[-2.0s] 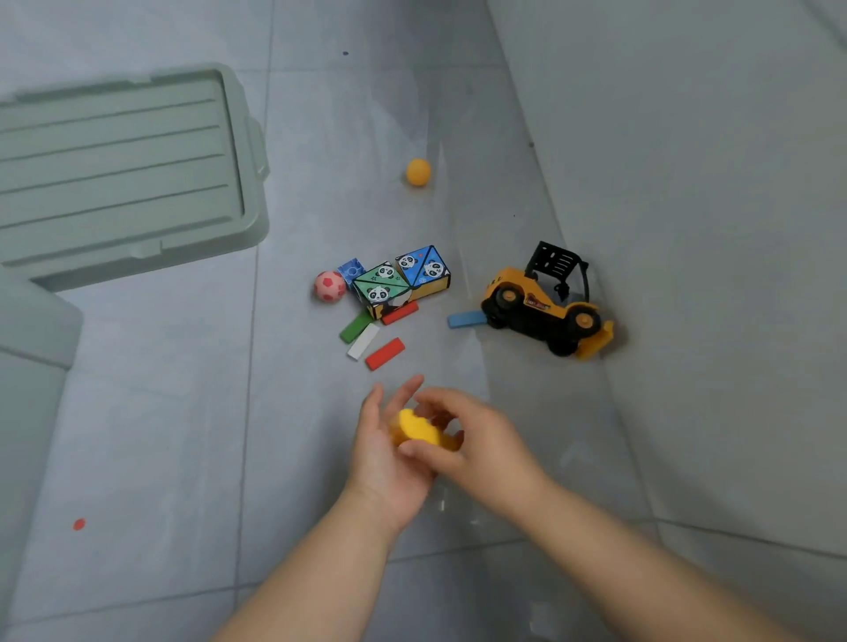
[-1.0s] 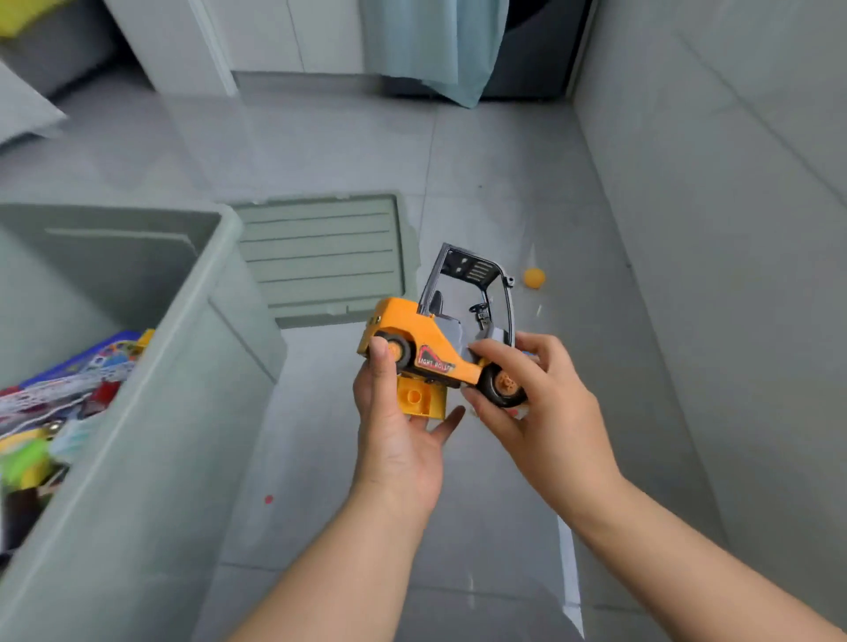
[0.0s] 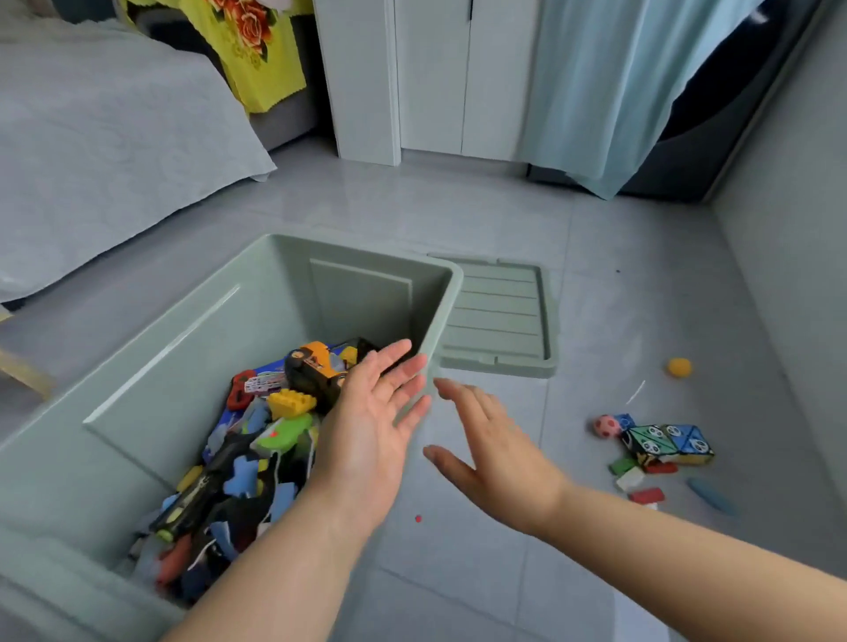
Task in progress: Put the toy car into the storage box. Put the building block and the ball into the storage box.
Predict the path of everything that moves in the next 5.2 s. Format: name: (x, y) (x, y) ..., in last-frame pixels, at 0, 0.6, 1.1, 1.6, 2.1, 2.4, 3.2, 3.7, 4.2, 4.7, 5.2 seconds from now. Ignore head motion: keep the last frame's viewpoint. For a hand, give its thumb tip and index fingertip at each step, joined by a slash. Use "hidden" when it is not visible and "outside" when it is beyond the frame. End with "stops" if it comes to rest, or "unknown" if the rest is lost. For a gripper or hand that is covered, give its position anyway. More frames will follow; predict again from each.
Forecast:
light blue bar block: (711, 495) (701, 496) (594, 527) (610, 527) (586, 527) (599, 480) (630, 515) (610, 510) (591, 505) (587, 496) hidden
red bar block: (646, 496) (646, 496) (647, 499) (596, 542) (576, 538) (592, 500) (616, 530) (599, 527) (582, 524) hidden hidden
white bar block: (630, 479) (630, 479) (630, 479) (630, 479) (615, 492) (609, 499) (640, 515) (610, 462) (589, 511) (579, 498) (264, 479)
green bar block: (622, 466) (622, 466) (622, 466) (622, 466) (615, 482) (620, 493) (646, 512) (624, 467) (601, 506) (589, 497) (279, 467)
orange ping-pong ball: (679, 367) (679, 367) (679, 367) (679, 367) (679, 367) (679, 367) (637, 428) (599, 486) (572, 490) (578, 472) (289, 430)
small pink soccer ball: (606, 426) (606, 426) (606, 426) (606, 426) (606, 426) (606, 426) (606, 426) (606, 426) (595, 445) (587, 460) (300, 438)
left hand: (377, 354)/(417, 342) (635, 489)/(666, 500) (599, 490)/(616, 484) (599, 490)/(623, 494) (577, 490)/(597, 488) (586, 458)/(613, 456) (649, 480)/(627, 477) (621, 438)/(609, 439) (580, 461)/(583, 461) (557, 450)/(583, 452) (251, 401)/(299, 389)
right hand: (420, 443)/(433, 374) (720, 519)/(728, 494) (660, 492)/(654, 478) (656, 505)/(643, 497) (621, 491)/(618, 470) (640, 463)/(633, 437) (677, 392)/(662, 378) (623, 470)/(598, 447) (628, 461)/(613, 445) (618, 458)/(608, 441) (299, 463)/(305, 410)

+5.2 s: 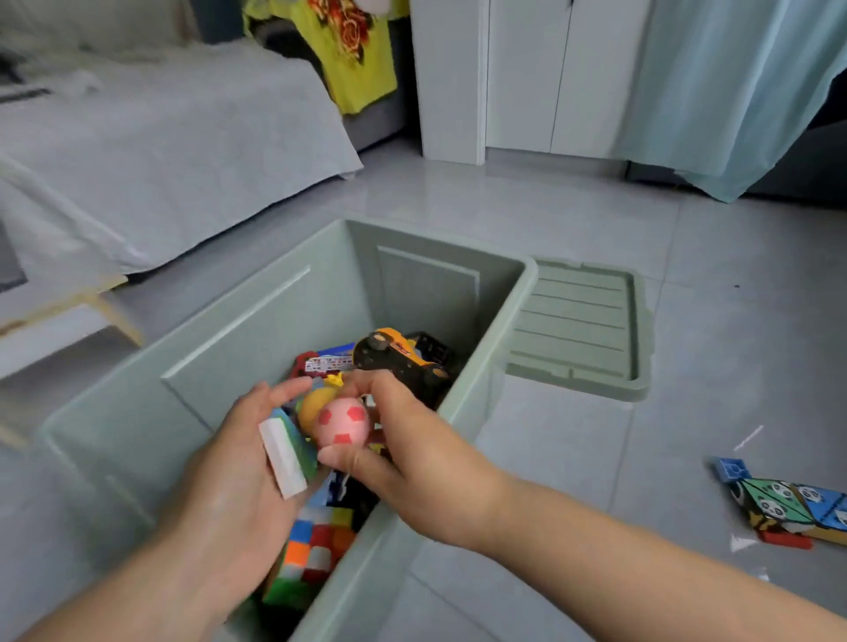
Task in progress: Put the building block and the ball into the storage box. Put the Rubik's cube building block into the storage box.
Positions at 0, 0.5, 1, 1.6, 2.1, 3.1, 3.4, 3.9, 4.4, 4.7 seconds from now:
orange ping-pong ball: (315, 409) (183, 429) hidden hidden hidden hidden hidden hidden hidden hidden
small pink soccer ball: (341, 424) (386, 401) stops
panda puzzle cube: (794, 510) (794, 510) (794, 510) (795, 512) (719, 601) (714, 583) (715, 582) (710, 580) (685, 531) (584, 374)
red bar block: (786, 539) (786, 539) (786, 539) (786, 539) (786, 539) (767, 517) (746, 476) (707, 474) (728, 499) (593, 376)
blue square brick: (731, 470) (731, 470) (731, 470) (731, 470) (731, 470) (731, 470) (731, 470) (735, 481) (741, 495) (602, 359)
small wooden tile: hidden hidden hidden hidden (797, 485) (770, 479) (763, 477) (759, 492) (755, 508) (621, 382)
left hand: (281, 371)/(331, 366) (224, 355)/(269, 331) (673, 503)/(702, 522) (743, 562)/(756, 566) (708, 558)/(701, 563) (699, 542)/(692, 544) (704, 541)/(693, 543) (702, 540)/(687, 544) (683, 492)/(648, 482) (610, 354)/(548, 292)
right hand: (317, 446)/(335, 390) (380, 410)/(355, 373) (713, 580)/(705, 552) (824, 532)/(818, 486) (787, 561)/(793, 543) (759, 515)/(770, 500) (740, 480)/(744, 457) (720, 483)/(708, 451) (739, 504)/(745, 465) (587, 388)/(596, 312)

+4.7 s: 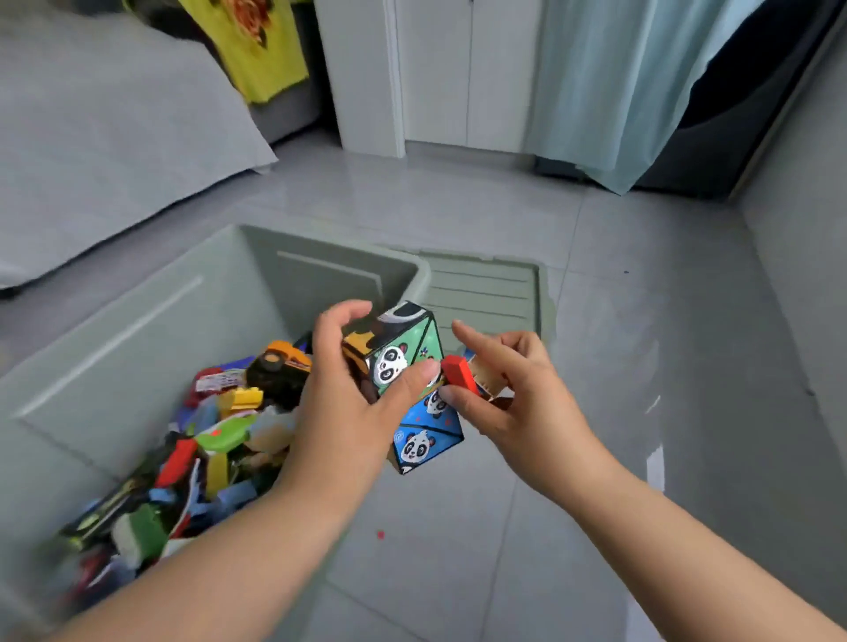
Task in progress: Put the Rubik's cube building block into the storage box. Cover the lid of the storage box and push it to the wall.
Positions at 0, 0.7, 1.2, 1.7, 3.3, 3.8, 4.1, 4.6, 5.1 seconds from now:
panda puzzle cube: (408, 387) (34, 531) (34, 531) (34, 531) hidden hidden hidden hidden hidden
red bar block: (459, 375) (227, 452) (227, 452) (227, 452) hidden hidden hidden hidden hidden
blue square brick: (470, 357) (266, 434) (266, 434) (266, 434) (266, 434) hidden hidden hidden hidden
small wooden tile: (487, 377) (329, 403) (239, 418) (239, 418) (239, 418) hidden hidden hidden hidden
green ribbed box lid: (483, 298) (483, 298) (483, 298) (483, 298) (576, 321) (425, 348) (332, 364) (175, 392) (184, 393)
green storage box: (212, 424) (212, 424) (178, 447) (64, 407) stops
left hand: (443, 362)/(385, 306) (103, 486)/(52, 392) outside (417, 451)/(430, 365) (586, 370)/(558, 344) unknown
right hand: (441, 390)/(448, 317) (272, 454)/(325, 365) (262, 481)/(287, 471) (459, 388)/(475, 397) (646, 463)/(664, 456) unknown

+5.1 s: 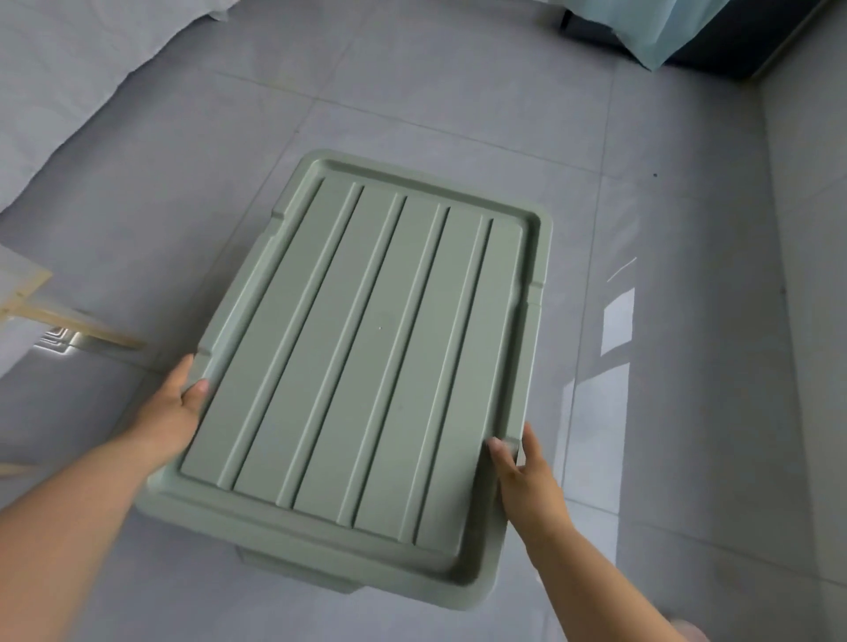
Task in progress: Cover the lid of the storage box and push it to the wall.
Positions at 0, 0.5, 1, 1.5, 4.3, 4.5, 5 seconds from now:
green ribbed box lid: (371, 364) (373, 360) (366, 358) (351, 370) (418, 248) hidden hidden
left hand: (205, 383)/(190, 356) (199, 442)/(104, 426) (306, 539)/(328, 549) (272, 559)/(301, 534) (428, 182)/(425, 203) unknown
right hand: (492, 435)/(518, 418) (351, 560)/(348, 555) (337, 551)/(324, 568) (295, 589)/(294, 519) (326, 273)/(381, 249) unknown

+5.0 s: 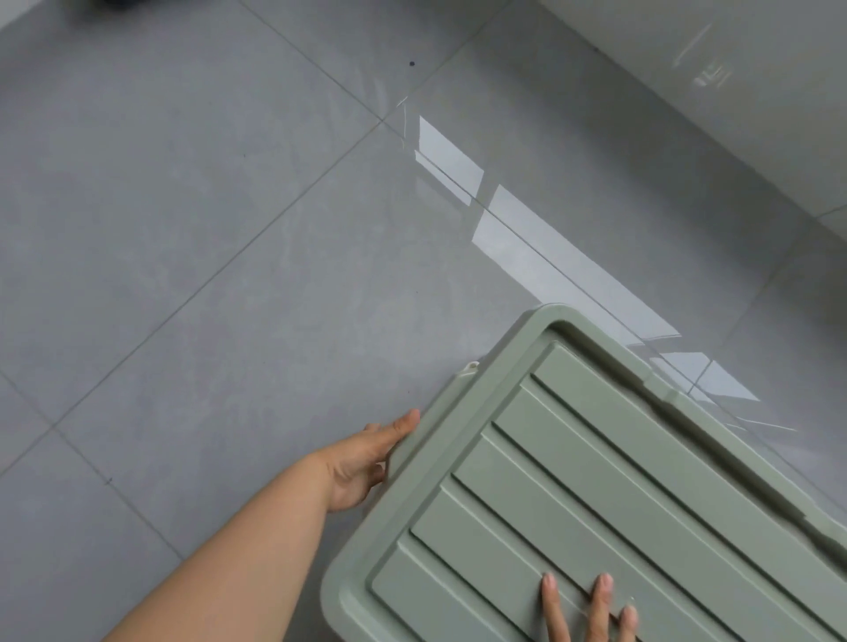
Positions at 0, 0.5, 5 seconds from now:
green storage box: (589, 549) (589, 549) (635, 466)

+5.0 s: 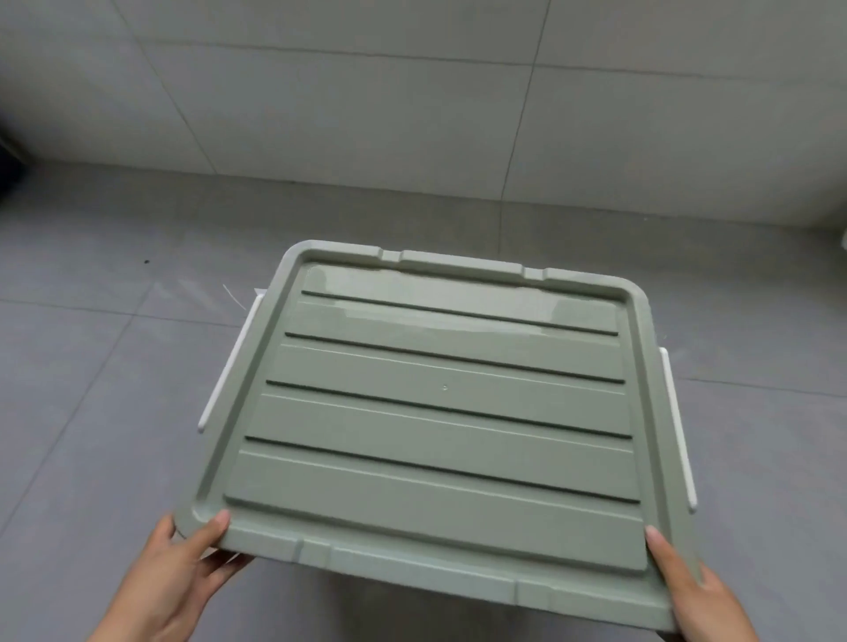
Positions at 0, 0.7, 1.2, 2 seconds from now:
green ribbed box lid: (443, 410) (486, 226) (489, 196) (482, 176)
green storage box: (443, 457) (479, 313) (481, 279) (475, 260)
left hand: (229, 515)/(230, 489) (334, 269)/(318, 261) (346, 234)/(334, 224) (345, 204)/(337, 195)
right hand: (628, 508)/(628, 536) (642, 298)/(629, 295) (640, 251)/(640, 234) (630, 226)/(626, 211)

